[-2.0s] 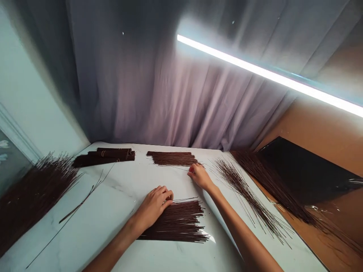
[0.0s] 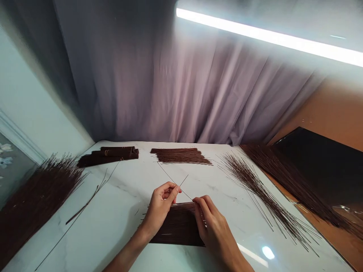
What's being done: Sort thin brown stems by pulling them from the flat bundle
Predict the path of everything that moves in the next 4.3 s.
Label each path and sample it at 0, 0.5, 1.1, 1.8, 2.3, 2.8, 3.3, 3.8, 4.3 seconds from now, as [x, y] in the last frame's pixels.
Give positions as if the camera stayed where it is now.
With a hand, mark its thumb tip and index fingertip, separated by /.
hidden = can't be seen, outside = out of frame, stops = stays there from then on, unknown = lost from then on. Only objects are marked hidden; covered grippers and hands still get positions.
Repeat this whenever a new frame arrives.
thin brown stem: [180, 186] [181, 188] [191, 203] [193, 200] [190, 199] [185, 198] [187, 202] [183, 197] [185, 197]
thin brown stem: [174, 181] [173, 183] [178, 189] [181, 194] [178, 193] [170, 189] [174, 191] [180, 194] [184, 190]
left hand: [181, 186]/[181, 194] [181, 188]/[179, 199] [190, 206]/[188, 218] [192, 208]/[187, 222] [192, 209]/[187, 223] [182, 200]/[180, 214] [182, 204]/[178, 216] [178, 200]/[176, 210] [177, 197]/[174, 208]
right hand: [198, 206]/[191, 205] [199, 203]/[196, 209] [199, 199]/[199, 208] [201, 192]/[195, 198] [198, 192]/[192, 197] [204, 202]/[201, 207] [204, 189]/[196, 186] [198, 187]/[189, 189] [207, 193]/[201, 188]

